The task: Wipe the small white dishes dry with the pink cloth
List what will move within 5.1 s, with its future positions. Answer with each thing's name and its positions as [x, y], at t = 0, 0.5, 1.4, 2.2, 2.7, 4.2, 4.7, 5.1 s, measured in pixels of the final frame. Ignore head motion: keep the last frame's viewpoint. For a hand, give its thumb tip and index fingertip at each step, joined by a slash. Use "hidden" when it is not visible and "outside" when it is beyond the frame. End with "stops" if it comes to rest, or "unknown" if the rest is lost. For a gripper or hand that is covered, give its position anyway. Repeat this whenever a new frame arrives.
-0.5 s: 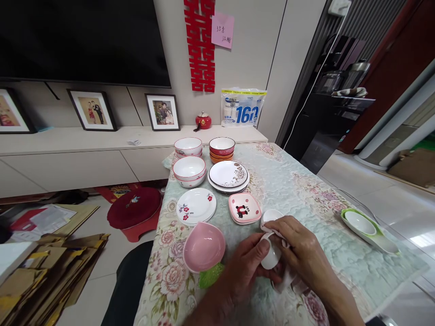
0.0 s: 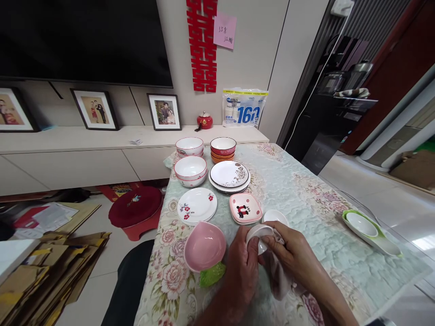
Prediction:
small white dish: [260, 239] [261, 242] [259, 239] [261, 246] [259, 244] [269, 245] [262, 237] [263, 240]
pink cloth: [277, 270] [277, 269] [276, 272] [278, 272] [277, 271] [288, 272] [284, 272] [284, 270]
left hand: [257, 234]/[262, 240] [259, 238]/[262, 245] [254, 234]/[260, 239] [259, 240]/[262, 246] [259, 239]/[260, 238] [277, 253]/[279, 230] [277, 253]/[265, 222] [276, 252]/[272, 225]
right hand: [265, 233]/[259, 228] [269, 234]/[259, 229] [265, 233]/[259, 236] [269, 236]/[257, 230] [265, 232]/[258, 227] [272, 247]/[268, 245] [266, 239]/[266, 244] [265, 242]/[264, 243]

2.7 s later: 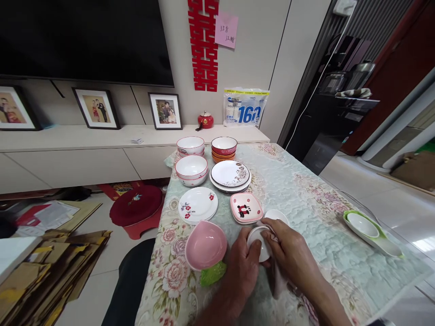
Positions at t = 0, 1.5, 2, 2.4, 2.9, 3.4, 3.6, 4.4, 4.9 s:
small white dish: [260, 244] [270, 244] [262, 237] [264, 240] [268, 244] [264, 246] [266, 256] [262, 243] [260, 235]
pink cloth: [277, 271] [289, 272] [285, 272] [285, 270] [287, 268] [288, 258] [279, 258] [280, 270] [280, 274]
left hand: [260, 238]/[260, 238] [278, 253]/[280, 230] [278, 253]/[266, 222] [277, 251]/[273, 224] [270, 242]/[277, 234] [272, 245]/[273, 230] [268, 247]/[273, 239] [262, 237]/[262, 224] [251, 235]/[255, 220]
right hand: [266, 232]/[259, 227] [273, 246]/[269, 245] [266, 238]/[267, 243] [266, 241]/[264, 243] [270, 232]/[267, 233] [282, 223]/[278, 220] [274, 231]/[264, 226] [274, 237]/[261, 228] [265, 234]/[258, 231]

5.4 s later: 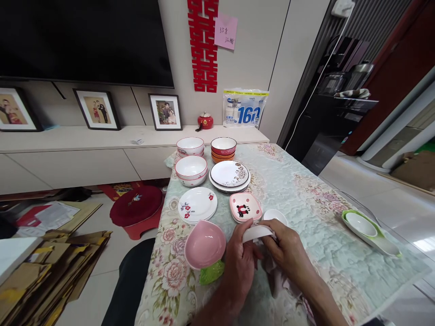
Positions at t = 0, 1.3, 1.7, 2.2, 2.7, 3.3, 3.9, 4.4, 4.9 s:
small white dish: [258, 233] [266, 241] [264, 241] [251, 226] [276, 238] [340, 212] [362, 220] stops
pink cloth: [277, 271] [281, 269] [280, 269] [281, 270] [290, 276] stops
left hand: [254, 235]/[256, 222] [264, 236]/[265, 215] [266, 240]/[267, 217] [252, 229]/[249, 207] [257, 229]/[265, 217] [278, 258]/[277, 248] [275, 256]/[278, 251] [274, 258]/[278, 252] [270, 261]/[276, 251]
right hand: [264, 232]/[256, 229] [266, 236]/[261, 236] [270, 233]/[266, 234] [265, 239]/[262, 242] [275, 224]/[267, 229] [352, 211]/[348, 216] [376, 223]/[374, 226] [373, 221]/[379, 221] [284, 209]/[285, 213]

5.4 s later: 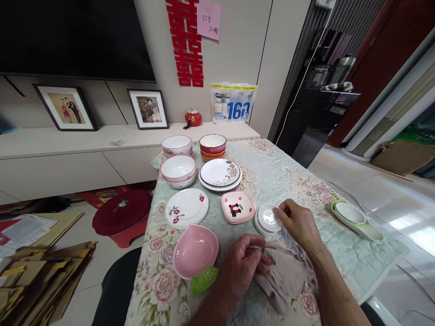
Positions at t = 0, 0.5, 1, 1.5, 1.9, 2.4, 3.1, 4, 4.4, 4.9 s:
small white dish: [270, 217] [246, 233] [237, 224] [245, 232] [245, 232] [248, 236] [243, 229] [241, 225] [254, 231] [250, 230]
pink cloth: [283, 275] [283, 275] [272, 278] [268, 256] [267, 263] [266, 271] [270, 269] [264, 262] [277, 266] [277, 258]
left hand: [265, 248]/[266, 244] [229, 218]/[242, 209] [225, 218]/[227, 201] [237, 222]/[244, 209] [243, 229]/[245, 210] [244, 229]/[248, 214] [243, 230]/[244, 211] [237, 225]/[243, 210] [245, 228]/[249, 216] [255, 235]/[251, 223]
right hand: [275, 208]/[280, 215] [269, 218]/[270, 228] [258, 247]/[254, 254] [261, 228]/[260, 224] [250, 234]/[243, 235] [252, 229]/[246, 230] [250, 240]/[241, 243] [247, 250]/[233, 236] [261, 236]/[258, 233] [263, 222]/[260, 214]

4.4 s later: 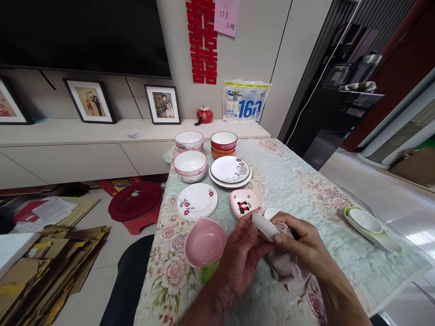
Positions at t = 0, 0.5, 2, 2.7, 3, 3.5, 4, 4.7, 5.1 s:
small white dish: [266, 227] [262, 226] [260, 229] [257, 234] [256, 231] [253, 229] [268, 235] [262, 229] [259, 227]
pink cloth: [287, 264] [288, 257] [283, 260] [275, 259] [277, 258] [275, 261] [288, 259] [280, 260] [277, 259]
left hand: [256, 224]/[259, 213] [266, 231]/[262, 220] [268, 237]/[262, 234] [269, 239]/[270, 234] [268, 236]/[267, 236] [265, 231]/[265, 228] [274, 241]/[268, 245] [269, 238]/[265, 241] [267, 235]/[264, 236]
right hand: [271, 233]/[268, 231] [274, 220]/[270, 212] [270, 218]/[265, 212] [264, 231]/[253, 222] [267, 226]/[256, 216] [263, 231]/[249, 216] [276, 218]/[266, 213] [273, 218]/[262, 208] [268, 223]/[256, 208]

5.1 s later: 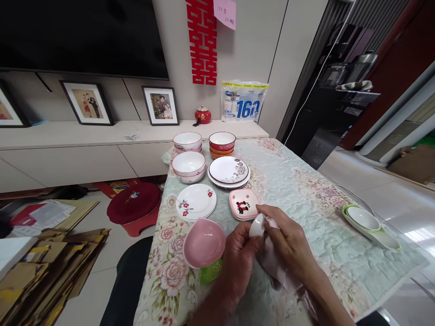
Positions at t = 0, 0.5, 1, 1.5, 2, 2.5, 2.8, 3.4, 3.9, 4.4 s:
small white dish: [258, 227] [265, 236] [256, 228] [256, 229] [266, 233] [256, 233] [264, 228] [268, 234] [262, 235] [268, 235]
pink cloth: [275, 258] [285, 258] [272, 258] [272, 260] [286, 259] [273, 265] [280, 261] [282, 260] [276, 260] [280, 263]
left hand: [266, 235]/[263, 236] [273, 243]/[269, 244] [265, 233]/[263, 236] [266, 234]/[262, 238] [268, 236]/[268, 234] [267, 235]/[262, 242] [267, 236]/[264, 236] [272, 242]/[267, 244] [270, 239]/[268, 246] [273, 242]/[268, 247]
right hand: [267, 222]/[255, 208] [272, 215]/[266, 212] [266, 225]/[254, 210] [265, 227]/[254, 209] [275, 215]/[264, 215] [264, 230]/[251, 212] [275, 212]/[261, 207] [278, 212]/[263, 214] [267, 222]/[256, 211] [278, 213]/[263, 205]

